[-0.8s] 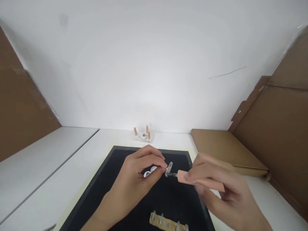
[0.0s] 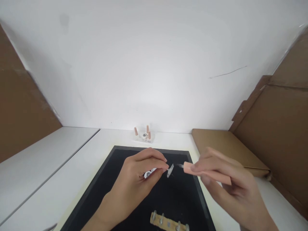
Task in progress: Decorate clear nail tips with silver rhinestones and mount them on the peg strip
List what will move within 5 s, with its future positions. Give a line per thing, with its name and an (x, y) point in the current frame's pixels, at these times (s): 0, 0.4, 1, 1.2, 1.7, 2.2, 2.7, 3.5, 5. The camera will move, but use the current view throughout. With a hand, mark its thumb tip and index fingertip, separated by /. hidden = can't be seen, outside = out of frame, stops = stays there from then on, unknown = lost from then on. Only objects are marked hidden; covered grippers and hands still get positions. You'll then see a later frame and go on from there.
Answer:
clear nail tip: (170, 171) (170, 172) (172, 167) (171, 171) (172, 173) (171, 172) (171, 170) (169, 167) (166, 161)
peach-handled glue brush: (203, 173) (203, 168) (202, 182) (202, 171) (203, 169) (206, 168) (206, 174) (204, 172) (201, 177)
left hand: (162, 166)/(171, 174) (162, 167)/(171, 175) (162, 162)/(170, 170) (160, 165)/(169, 174) (161, 168)/(170, 177) (161, 167)/(170, 177) (163, 167)/(171, 174) (167, 166)/(168, 172) (166, 162)/(165, 166)
right hand: (200, 171)/(190, 174) (201, 168)/(191, 169) (202, 178)/(190, 183) (200, 172)/(189, 174) (201, 168)/(191, 170) (202, 168)/(192, 169) (202, 174)/(192, 175) (199, 171)/(191, 173) (198, 175)/(189, 177)

